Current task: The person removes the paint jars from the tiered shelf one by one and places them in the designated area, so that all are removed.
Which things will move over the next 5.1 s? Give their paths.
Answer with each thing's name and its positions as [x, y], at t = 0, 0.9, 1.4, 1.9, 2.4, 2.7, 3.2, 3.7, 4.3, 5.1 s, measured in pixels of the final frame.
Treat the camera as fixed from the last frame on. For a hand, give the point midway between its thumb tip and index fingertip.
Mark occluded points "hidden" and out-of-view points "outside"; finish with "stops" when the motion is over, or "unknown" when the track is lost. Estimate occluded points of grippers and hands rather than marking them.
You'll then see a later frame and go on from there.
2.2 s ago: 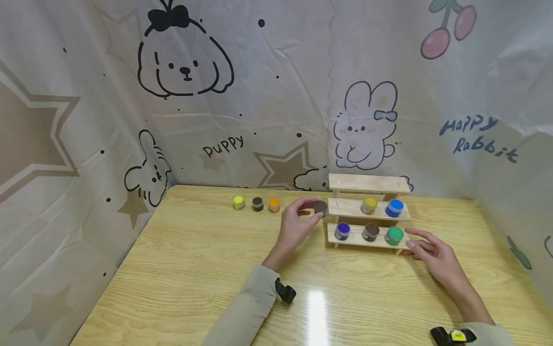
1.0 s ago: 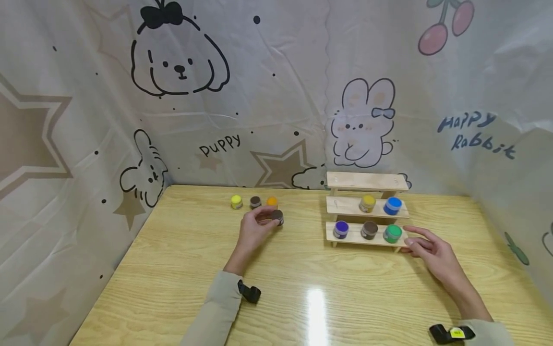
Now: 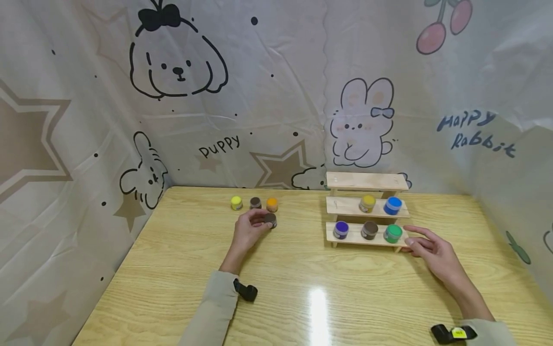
left hand: [269, 217] [271, 211] [287, 213] [310, 216] [337, 209] [349, 205] [364, 199] [369, 199] [366, 199] [357, 198]

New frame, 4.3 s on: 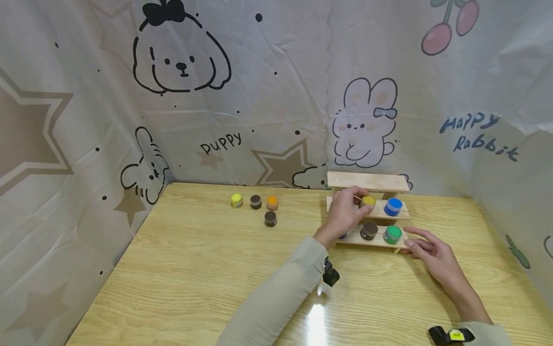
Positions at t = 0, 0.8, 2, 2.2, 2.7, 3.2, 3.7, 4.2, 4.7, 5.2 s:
mustard yellow paint jar: [367, 203] [358, 200] [320, 207] [308, 205] [284, 205] [270, 205] [258, 206] [252, 209] [253, 218] [253, 218]
left hand: [367, 200] [358, 198] [319, 204] [308, 203] [285, 204] [270, 204] [260, 205] [252, 209] [253, 215] [252, 216]

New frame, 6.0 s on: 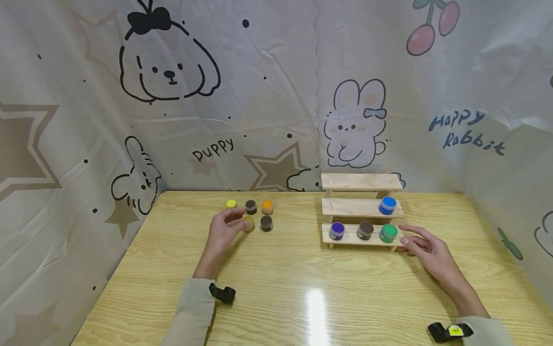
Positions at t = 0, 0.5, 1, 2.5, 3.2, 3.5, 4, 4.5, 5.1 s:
left hand: [247, 215] [250, 208] [260, 208] [338, 214] [368, 207] [378, 203] [385, 202] stops

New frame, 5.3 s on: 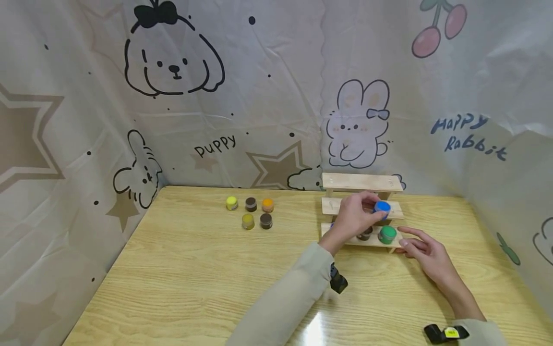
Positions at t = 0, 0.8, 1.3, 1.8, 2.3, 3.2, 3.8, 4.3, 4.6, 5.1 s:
blue paint jar: [382, 210] [365, 209] [349, 211] [330, 214] [311, 216] [266, 211] [242, 210] [230, 214] [230, 220] [230, 221]
left hand: [381, 207] [364, 207] [346, 209] [330, 212] [310, 213] [266, 209] [243, 208] [233, 211] [231, 215] [231, 218]

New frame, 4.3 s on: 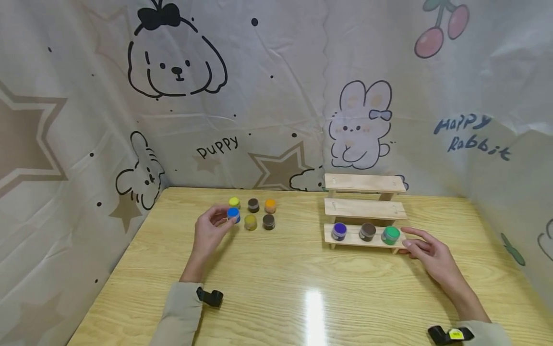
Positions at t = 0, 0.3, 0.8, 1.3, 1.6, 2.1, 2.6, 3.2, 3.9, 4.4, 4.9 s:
left hand: [235, 212] [234, 216] [233, 219] [231, 218] [228, 212] [234, 208] [248, 208] [284, 220] [319, 223] [335, 227] [339, 228]

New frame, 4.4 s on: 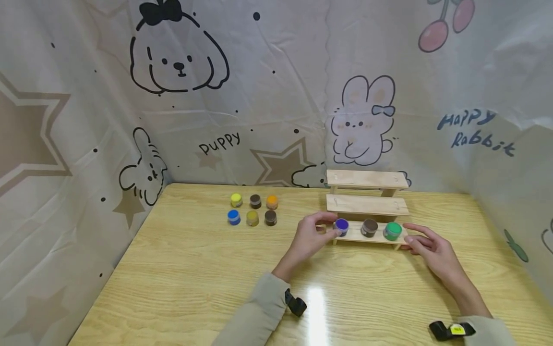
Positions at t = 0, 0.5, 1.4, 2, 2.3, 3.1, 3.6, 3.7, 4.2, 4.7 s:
purple paint jar: [341, 227] [341, 227] [332, 227] [318, 231] [308, 233] [284, 234] [271, 235] stops
left hand: [337, 223] [341, 224] [332, 225] [318, 228] [308, 230] [284, 232] [272, 232] [271, 232] [269, 232] [270, 228]

